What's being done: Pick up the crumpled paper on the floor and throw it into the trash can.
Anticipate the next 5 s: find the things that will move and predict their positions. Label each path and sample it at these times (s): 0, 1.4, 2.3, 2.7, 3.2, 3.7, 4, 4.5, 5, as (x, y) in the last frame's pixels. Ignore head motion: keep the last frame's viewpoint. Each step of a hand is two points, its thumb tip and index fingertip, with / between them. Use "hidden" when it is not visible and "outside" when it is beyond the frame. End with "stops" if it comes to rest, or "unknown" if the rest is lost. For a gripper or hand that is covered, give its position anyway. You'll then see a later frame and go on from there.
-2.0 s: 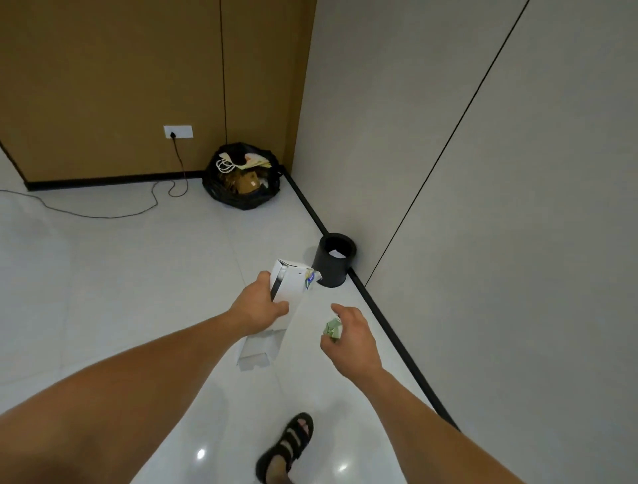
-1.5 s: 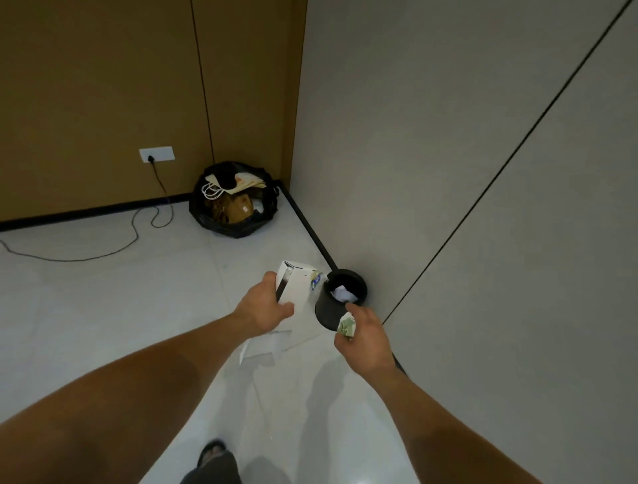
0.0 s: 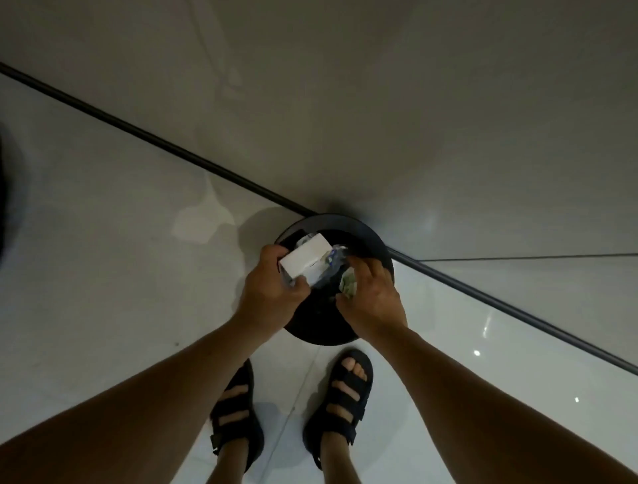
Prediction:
white cardboard box: (307, 259) (326, 294) hidden hidden hidden hidden hidden hidden hidden
left hand: (306, 279)/(288, 252) (327, 315)/(303, 194) unknown
right hand: (337, 292)/(350, 256) (404, 373)/(475, 287) unknown

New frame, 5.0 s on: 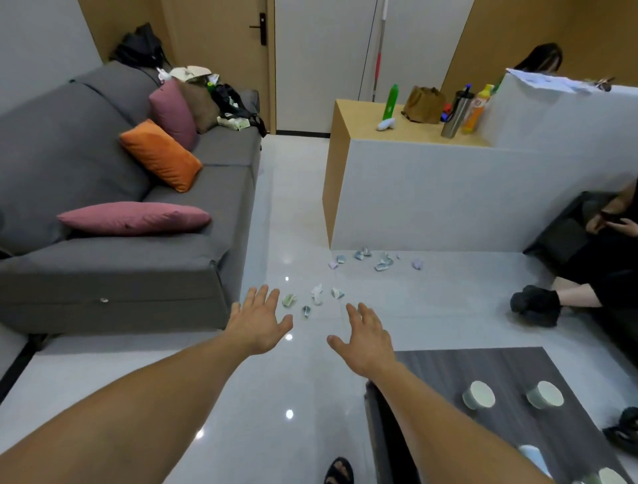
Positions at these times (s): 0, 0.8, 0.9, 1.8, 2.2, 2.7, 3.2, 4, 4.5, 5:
crumpled blue and white paper cup: (306, 311) (306, 311) (306, 311) (298, 307) (284, 305) (276, 312) (266, 247) (203, 261) outside outside
flattened green paper cup: (289, 300) (289, 300) (289, 300) (289, 300) (289, 300) (292, 308) (286, 242) (226, 229) (156, 436) outside
left hand: (289, 312)/(275, 285) (292, 226)/(283, 221) (288, 238)/(278, 234) (298, 302)/(291, 306) (286, 304)/(285, 304) (278, 310)/(276, 313) (268, 245)/(267, 250) (205, 255)/(203, 267) outside outside
right hand: (330, 333)/(351, 301) (305, 238)/(313, 229) (301, 246)/(307, 239) (298, 312)/(295, 304) (294, 304)/(289, 293) (295, 308)/(289, 302) (281, 246)/(282, 240) (232, 236)/(212, 228) (188, 444)/(115, 463) outside

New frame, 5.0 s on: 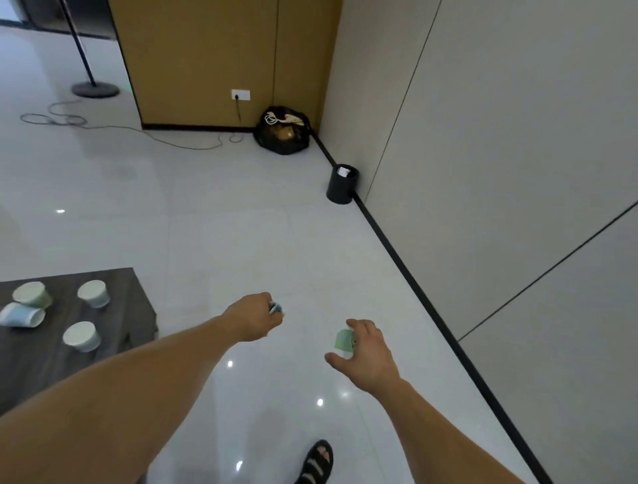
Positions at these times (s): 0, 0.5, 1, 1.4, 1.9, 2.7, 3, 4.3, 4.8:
crumpled blue and white paper cup: (275, 309) (282, 219) (283, 151) (303, 124) (317, 105) (346, 126) (346, 157) hidden hidden
flattened green paper cup: (345, 341) (328, 233) (317, 168) (329, 135) (332, 113) (351, 131) (351, 159) hidden hidden
left hand: (281, 311)/(270, 312) (289, 217)/(281, 222) (287, 150)/(282, 154) (305, 122)/(302, 126) (319, 104)/(316, 107) (347, 125)/(345, 127) (348, 156)/(349, 158) (380, 114)/(392, 114) (377, 123)/(394, 126)
right hand: (326, 352)/(349, 318) (316, 239)/(327, 220) (307, 171)/(319, 162) (320, 137)/(330, 130) (325, 114)/(334, 110) (344, 130)/(353, 131) (345, 159)/(353, 160) (371, 123)/(387, 124) (356, 134)/(366, 135)

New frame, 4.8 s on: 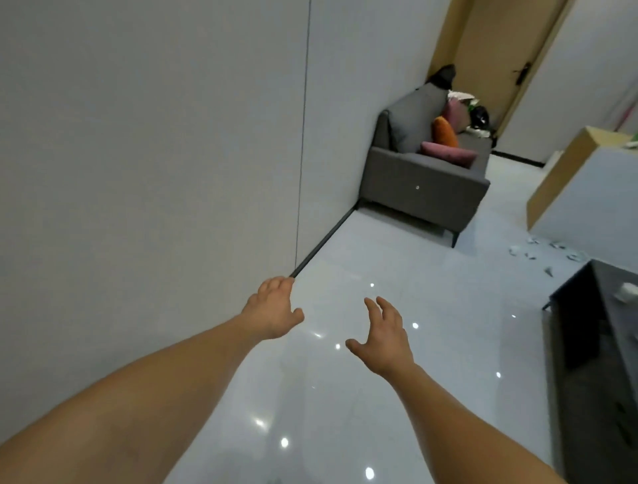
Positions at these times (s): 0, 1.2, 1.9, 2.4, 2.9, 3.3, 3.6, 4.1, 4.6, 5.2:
crumpled green and white paper cup: (549, 271) (549, 271) (549, 271) (549, 271) (549, 271) (549, 271) (549, 271) (549, 271) (545, 262) (523, 241)
left hand: (301, 307)/(289, 275) (498, 204)/(495, 188) (547, 177)/(544, 167) (576, 169)/(572, 161) (593, 166)/(588, 160) (595, 174)/(589, 171) (584, 193)/(577, 191) (546, 244)/(539, 243) (544, 253)/(536, 254) (529, 242)/(522, 242)
right hand: (347, 338)/(370, 296) (518, 236)/(546, 221) (568, 195)/(592, 184) (587, 184)/(606, 176) (609, 180)/(622, 174) (609, 188)/(619, 185) (594, 208)/(600, 207) (556, 261)/(557, 258) (544, 262)/(545, 260) (532, 251)/(531, 245)

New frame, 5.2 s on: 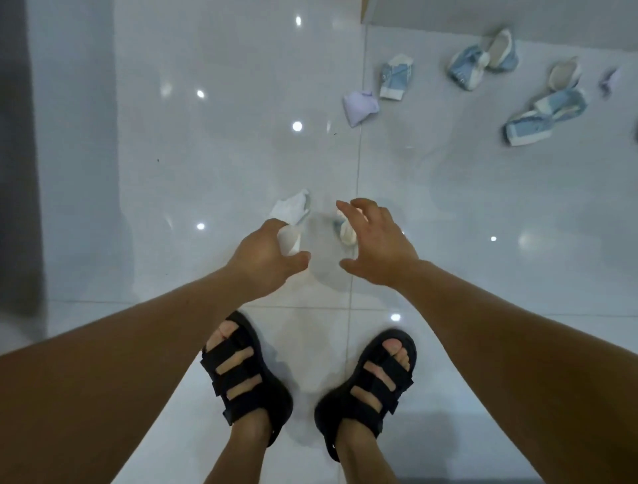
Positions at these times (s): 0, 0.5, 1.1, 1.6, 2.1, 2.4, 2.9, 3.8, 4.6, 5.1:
crumpled green and white paper cup: (289, 239) (249, 243) hidden hidden hidden hidden hidden hidden hidden hidden
left hand: (309, 251)/(290, 226) (267, 251)/(244, 219) unknown
right hand: (339, 262)/(342, 199) (334, 251)/(332, 214) unknown

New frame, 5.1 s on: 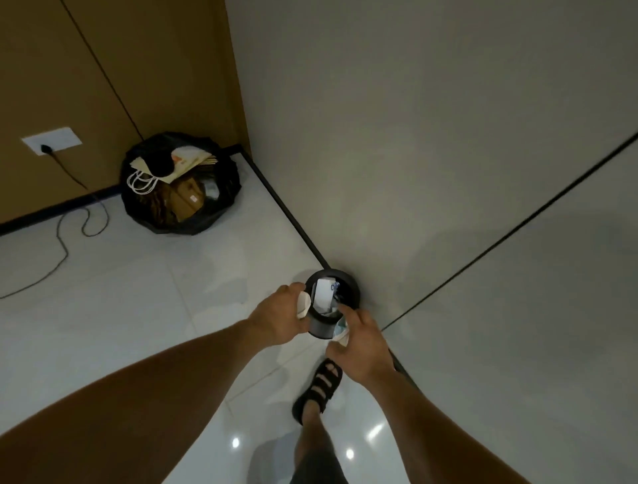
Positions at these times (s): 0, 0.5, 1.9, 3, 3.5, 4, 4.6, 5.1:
crumpled green and white paper cup: (303, 304) (326, 287) hidden hidden hidden hidden hidden hidden
crumpled blue and white paper cup: (341, 330) (340, 293) hidden hidden hidden hidden hidden hidden
left hand: (310, 320)/(302, 286) (328, 292)/(328, 275) (366, 281)/(388, 253) unknown
right hand: (330, 343)/(339, 304) (335, 296)/(342, 277) (385, 331)/(429, 322) unknown

